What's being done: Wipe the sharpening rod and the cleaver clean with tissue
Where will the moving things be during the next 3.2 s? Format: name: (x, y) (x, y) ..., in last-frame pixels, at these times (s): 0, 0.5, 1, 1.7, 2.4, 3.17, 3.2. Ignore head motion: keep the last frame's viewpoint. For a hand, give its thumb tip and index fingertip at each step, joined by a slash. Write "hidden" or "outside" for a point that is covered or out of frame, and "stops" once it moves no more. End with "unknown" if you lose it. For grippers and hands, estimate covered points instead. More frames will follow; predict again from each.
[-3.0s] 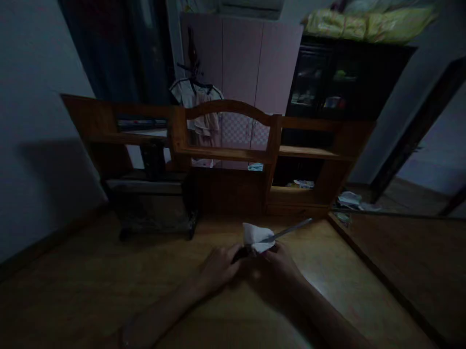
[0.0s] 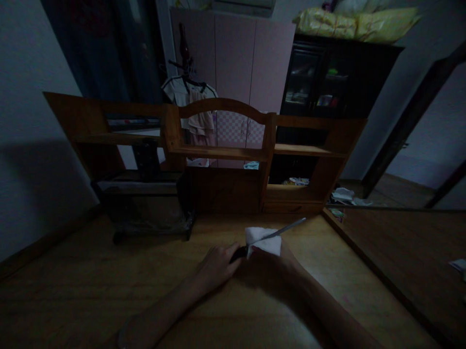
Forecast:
white tissue: (263, 238) (265, 238) (281, 228) (295, 218) (259, 238) (277, 229) (277, 229)

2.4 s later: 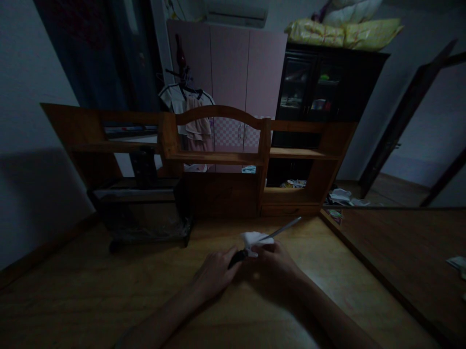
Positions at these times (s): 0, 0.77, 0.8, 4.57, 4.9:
black-handled sharpening rod: (264, 239) (263, 244) (263, 244) (243, 233) (246, 229)
white tissue: (257, 242) (275, 232) (275, 232) (261, 267) (259, 268)
left hand: (242, 262)/(241, 256) (245, 263)/(242, 258) (245, 264)/(242, 258) (236, 242)/(236, 255) (237, 243)/(237, 253)
right hand: (256, 249)/(253, 248) (273, 229)/(270, 236) (274, 228)/(271, 236) (296, 257)/(294, 248) (259, 256)/(252, 243)

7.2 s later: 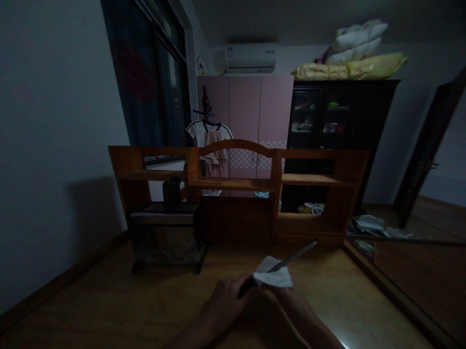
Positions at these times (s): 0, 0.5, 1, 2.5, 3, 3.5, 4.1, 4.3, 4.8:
black-handled sharpening rod: (277, 268) (275, 265) (277, 265) (281, 269) (279, 269) (280, 268) (276, 266) (275, 266) (269, 260)
white tissue: (273, 273) (298, 247) (281, 265) (275, 269) (275, 267) (274, 267) (279, 259) (294, 250) (285, 251)
right hand: (265, 280)/(265, 279) (301, 251)/(300, 244) (275, 270)/(275, 268) (274, 274)/(270, 270) (273, 273)/(270, 272) (271, 271)/(270, 274) (279, 263)/(278, 264) (294, 254)/(293, 253) (283, 262)/(281, 258)

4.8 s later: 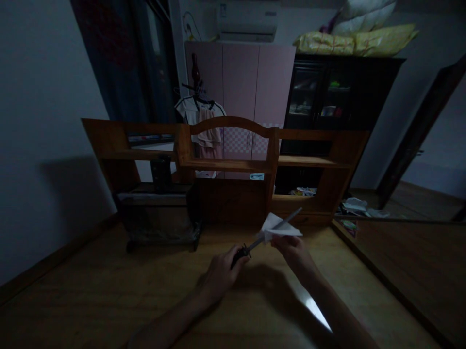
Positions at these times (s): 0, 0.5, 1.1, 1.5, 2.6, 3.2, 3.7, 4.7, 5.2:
black-handled sharpening rod: (264, 237) (267, 241) (268, 239) (269, 240) (271, 242) (270, 241) (258, 226) (268, 240) (268, 240)
white tissue: (279, 228) (263, 239) (285, 225) (296, 220) (266, 239) (301, 219) (299, 217) (267, 237) (283, 226)
right hand: (276, 238)/(275, 235) (263, 249)/(261, 247) (288, 230)/(285, 227) (297, 227)/(298, 224) (266, 245)/(264, 245) (300, 225)/(299, 222) (298, 226)/(295, 222) (269, 244)/(266, 245) (287, 230)/(285, 232)

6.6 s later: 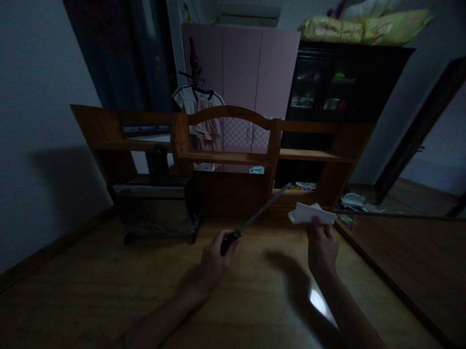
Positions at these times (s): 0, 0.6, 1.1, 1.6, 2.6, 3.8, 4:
black-handled sharpening rod: (256, 214) (262, 222) (273, 240) (271, 238) (266, 230) (274, 241) (273, 241)
white tissue: (312, 214) (262, 230) (262, 242) (267, 237) (291, 212) (263, 243) (263, 244)
left hand: (236, 242)/(234, 235) (241, 247)/(238, 237) (241, 254)/(246, 246) (248, 260)/(249, 254) (246, 254)/(244, 254) (245, 264)/(246, 254) (247, 263)/(246, 253)
right hand: (316, 220)/(313, 217) (271, 238)/(265, 235) (257, 249)/(256, 249) (264, 241)/(265, 247) (297, 222)/(297, 218) (261, 246)/(256, 247) (258, 245)/(256, 254)

